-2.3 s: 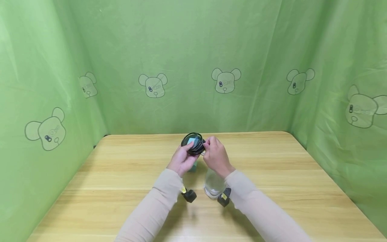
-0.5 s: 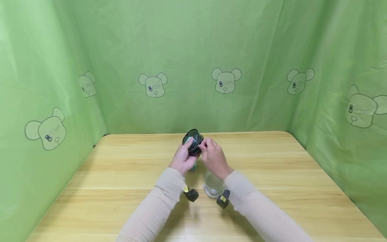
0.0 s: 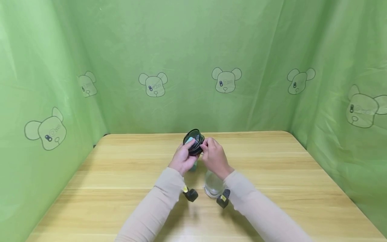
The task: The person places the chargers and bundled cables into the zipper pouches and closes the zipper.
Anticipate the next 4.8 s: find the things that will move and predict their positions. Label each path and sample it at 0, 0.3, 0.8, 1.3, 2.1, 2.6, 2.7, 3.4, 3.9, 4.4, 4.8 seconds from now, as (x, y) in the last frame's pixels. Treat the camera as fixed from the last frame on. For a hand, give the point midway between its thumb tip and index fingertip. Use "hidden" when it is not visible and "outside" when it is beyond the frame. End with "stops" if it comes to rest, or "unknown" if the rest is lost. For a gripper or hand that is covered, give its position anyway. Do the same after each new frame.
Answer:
black zipper pouch: (193, 143) (194, 143) (195, 144) (195, 144) (195, 146) (190, 150) (190, 151) (185, 155) (179, 160) (172, 164) (171, 165)
left hand: (204, 137) (204, 139) (205, 139) (205, 139) (202, 142) (197, 145) (196, 146) (191, 150) (184, 155) (177, 159) (177, 161)
right hand: (212, 145) (213, 145) (215, 143) (216, 143) (220, 146) (229, 143) (231, 143) (238, 143) (240, 145) (243, 150) (244, 153)

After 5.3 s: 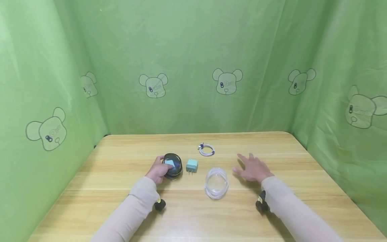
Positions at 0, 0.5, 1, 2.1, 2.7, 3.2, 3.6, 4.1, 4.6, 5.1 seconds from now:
clear white zipper pouch: (216, 183) (216, 183) (216, 183) (216, 183) (217, 183) (217, 182) (217, 179) (213, 172) (207, 163) (202, 158)
left hand: (179, 161) (178, 162) (180, 154) (227, 170) (230, 177) (230, 177) (227, 171) (220, 163) (213, 157) (206, 154)

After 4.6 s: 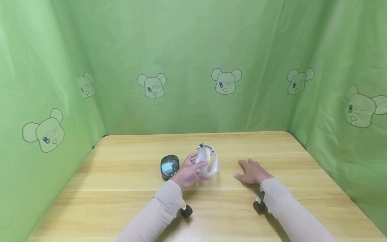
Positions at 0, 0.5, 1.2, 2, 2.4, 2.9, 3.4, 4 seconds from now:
clear white zipper pouch: (206, 163) (201, 159) (198, 156) (196, 153) (194, 152) stops
coiled white cable: (206, 149) (206, 149) (206, 149) (206, 149) (207, 151) (211, 157) (214, 154) (218, 151)
left hand: (213, 157) (205, 154) (206, 151) (201, 145) (200, 146) (195, 144) (194, 147) (194, 148)
right hand: (245, 167) (242, 162) (234, 154) (220, 155) (219, 158) (223, 163) (223, 157) (228, 151)

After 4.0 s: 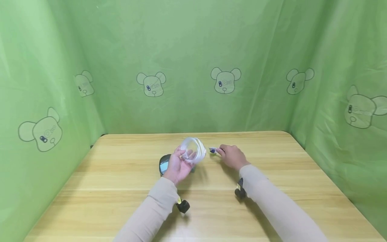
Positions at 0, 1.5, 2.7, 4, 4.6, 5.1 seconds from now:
coiled white cable: (216, 151) (219, 145) (217, 139) (213, 135) (210, 137) (208, 137)
right hand: (227, 151) (232, 142) (231, 135) (229, 132) (225, 133) (223, 133)

